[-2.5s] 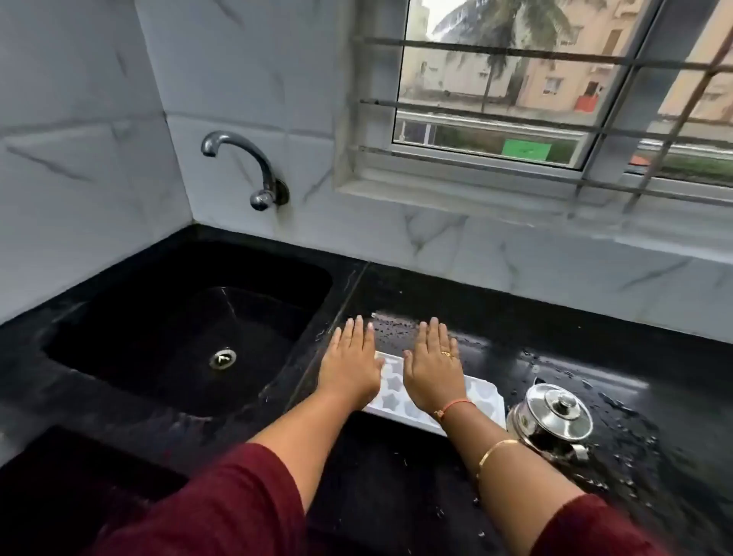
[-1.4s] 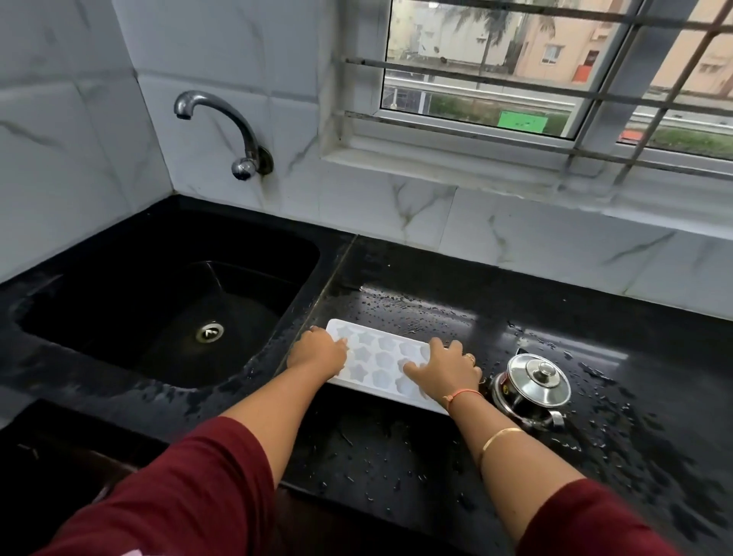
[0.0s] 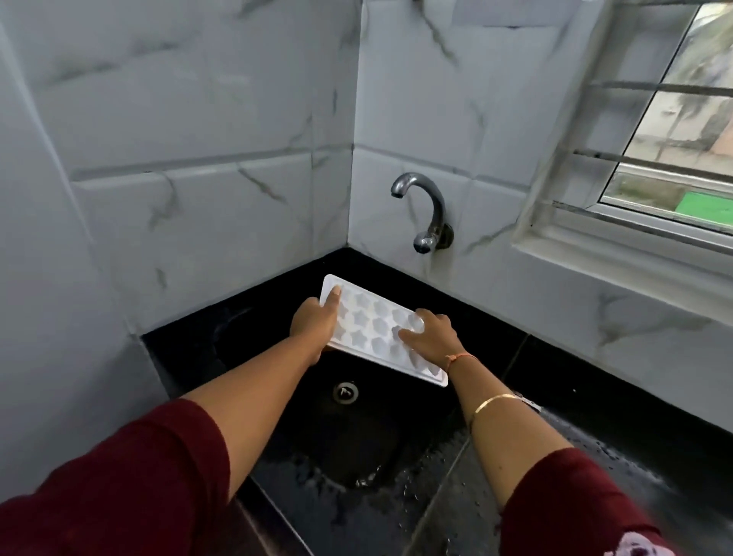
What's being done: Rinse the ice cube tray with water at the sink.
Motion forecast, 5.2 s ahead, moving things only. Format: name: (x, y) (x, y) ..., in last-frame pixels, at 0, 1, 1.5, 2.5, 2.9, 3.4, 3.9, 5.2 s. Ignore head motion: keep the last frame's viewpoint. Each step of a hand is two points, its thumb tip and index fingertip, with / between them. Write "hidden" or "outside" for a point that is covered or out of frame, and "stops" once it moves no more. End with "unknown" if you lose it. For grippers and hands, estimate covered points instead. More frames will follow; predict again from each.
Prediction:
white ice cube tray: (384, 330) (391, 283) (399, 278) (409, 274) (413, 276) (421, 263) (417, 262) (400, 249)
left hand: (335, 282)/(325, 304) (360, 241)/(353, 267) (371, 237)/(365, 259) (378, 232)/(376, 255) (378, 233)/(381, 255) (377, 228)/(379, 244) (378, 226)/(380, 238) (359, 218)/(363, 232)
right hand: (397, 328)/(416, 310) (415, 259)/(423, 230) (427, 246)/(423, 233) (428, 247)/(419, 233) (423, 247)/(426, 225) (397, 244)/(386, 238) (398, 235)/(386, 231) (394, 233)/(385, 233)

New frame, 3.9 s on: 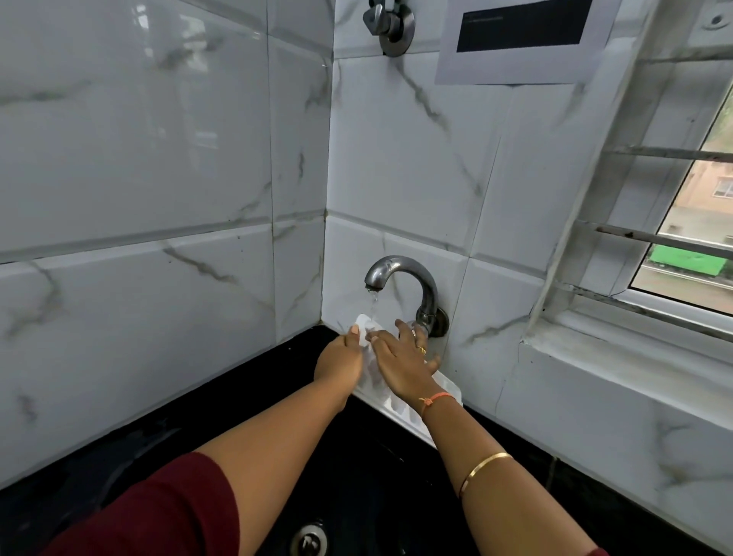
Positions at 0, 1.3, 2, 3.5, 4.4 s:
white ice cube tray: (403, 382) (381, 365) (380, 371) (369, 361) (356, 358)
left hand: (350, 324)/(354, 336) (323, 315)/(331, 330) (321, 315)/(330, 329) (306, 310)/(316, 323) (286, 307)/(302, 331)

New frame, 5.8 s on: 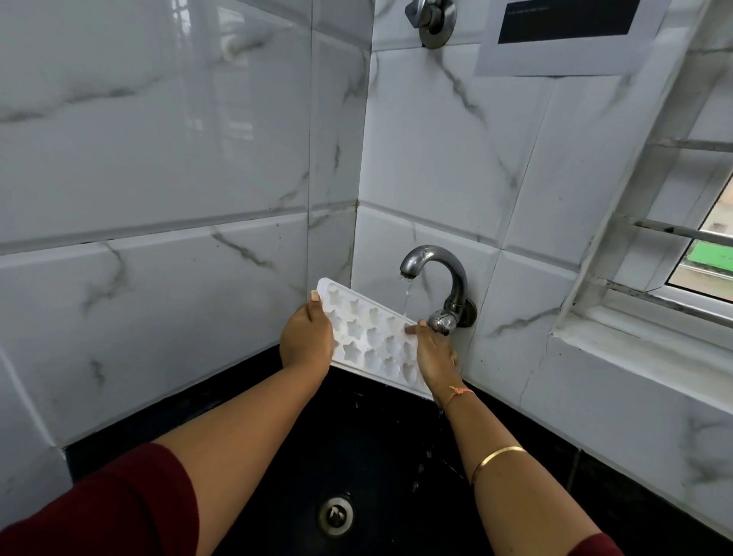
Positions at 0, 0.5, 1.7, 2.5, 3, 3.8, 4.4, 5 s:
white ice cube tray: (376, 338) (368, 335) (354, 335) (357, 338) (364, 338) (411, 358) (423, 361) (421, 358)
left hand: (309, 290)/(325, 314) (299, 283)/(317, 316) (279, 285)/(295, 315) (286, 281)/(303, 316) (303, 285)/(311, 315) (391, 300)/(391, 321) (393, 293)/(398, 313) (389, 291)/(395, 312)
right hand: (419, 319)/(396, 329) (409, 318)/(399, 325) (404, 326)/(395, 352) (409, 329)/(395, 349) (409, 331)/(396, 351) (411, 317)/(402, 320) (405, 308)/(398, 322) (408, 309)/(393, 314)

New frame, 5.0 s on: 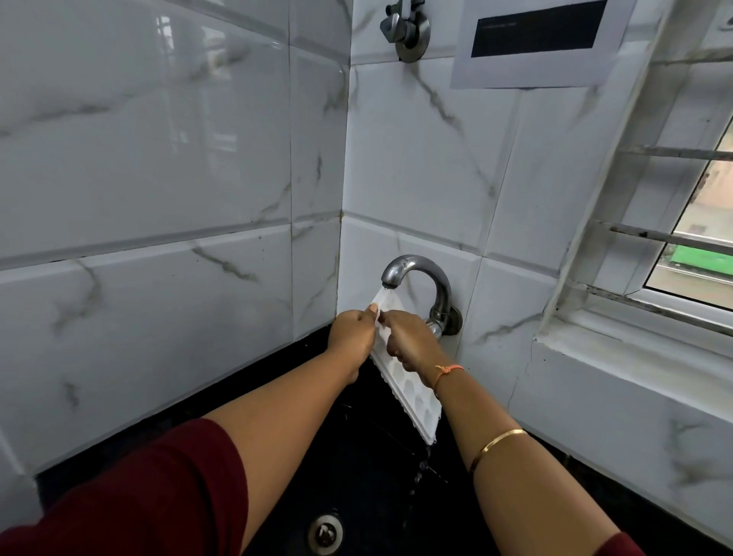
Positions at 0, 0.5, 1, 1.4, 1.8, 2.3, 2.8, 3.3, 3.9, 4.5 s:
white ice cube tray: (405, 369) (398, 352) (400, 348) (398, 350) (386, 337) (387, 334) (384, 336) (379, 331) (371, 336) (362, 327)
left hand: (371, 301)/(378, 323) (356, 298)/(360, 325) (351, 298)/(362, 325) (345, 301)/(358, 324) (329, 297)/(343, 320) (326, 295)/(342, 318) (322, 296)/(339, 314) (317, 295)/(335, 313) (310, 298)/(329, 315) (299, 294)/(319, 309)
right hand: (391, 320)/(375, 325) (392, 339)/(376, 334) (392, 327)/(376, 331) (391, 330)/(373, 327) (402, 336)/(384, 334) (390, 330)/(381, 345) (390, 330)/(376, 342) (384, 332)/(370, 335) (400, 341)/(384, 342) (386, 333)/(381, 351)

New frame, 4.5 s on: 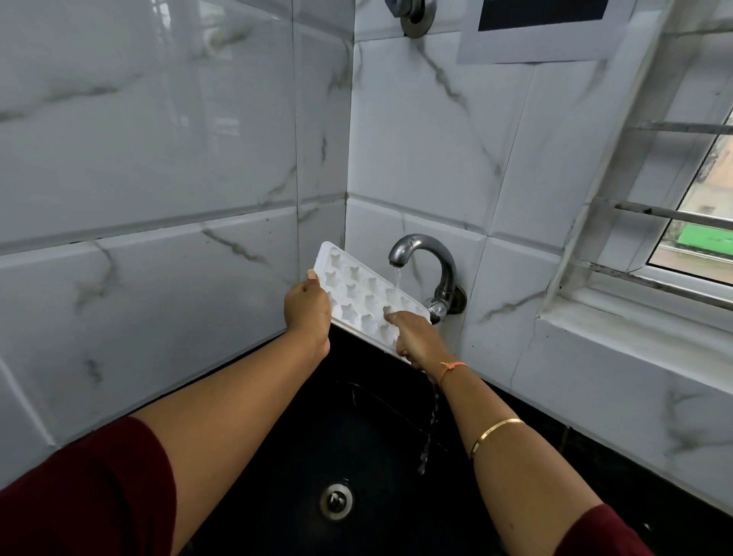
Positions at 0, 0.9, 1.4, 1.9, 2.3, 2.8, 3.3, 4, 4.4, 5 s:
white ice cube tray: (370, 304) (363, 307) (358, 298) (355, 297) (350, 297) (338, 297) (344, 299) (341, 301) (341, 302) (338, 308)
left hand: (309, 273)/(329, 287) (296, 276)/(316, 296) (290, 270)/(312, 287) (286, 270)/(308, 287) (278, 268)/(297, 288) (266, 269)/(288, 285) (272, 272)/(291, 289) (269, 273)/(289, 290) stops
right hand: (393, 310)/(388, 328) (405, 321)/(392, 329) (395, 307)/(390, 329) (397, 310)/(383, 310) (404, 311)/(388, 315) (395, 315)/(384, 332) (397, 317)/(379, 323) (398, 315)/(392, 336) (399, 318)/(392, 338) (395, 323)/(393, 342)

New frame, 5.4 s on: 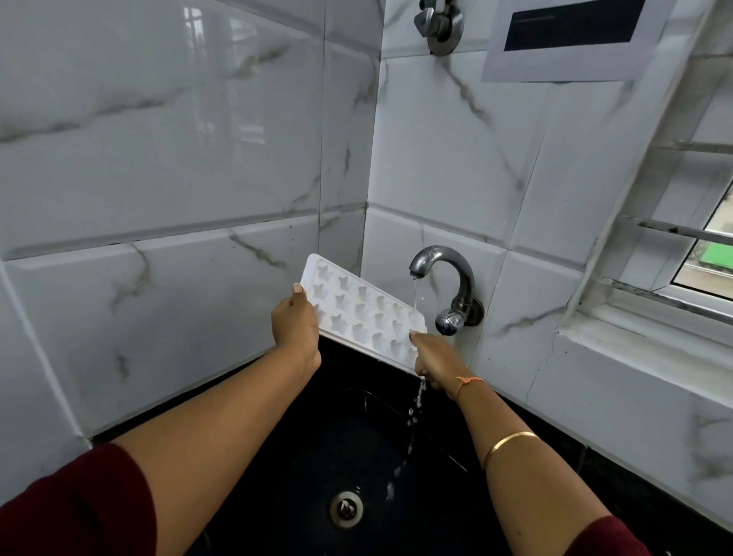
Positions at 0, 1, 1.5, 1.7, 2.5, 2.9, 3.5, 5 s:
white ice cube tray: (362, 315) (427, 345) (459, 332) (456, 328) (451, 326) (448, 314) (431, 309) (418, 300)
left hand: (295, 284)/(314, 301) (388, 287)/(402, 303) (413, 286)/(428, 299) (410, 283)/(425, 296) (405, 285)/(416, 297) (398, 289)/(407, 297) (379, 293)/(385, 287) (359, 283)/(369, 275)
right hand: (415, 332)/(408, 351) (424, 325)/(409, 312) (419, 334)/(416, 307) (423, 337)/(410, 306) (421, 338)/(405, 305) (425, 332)/(403, 303) (412, 331)/(405, 314) (424, 351)/(407, 313)

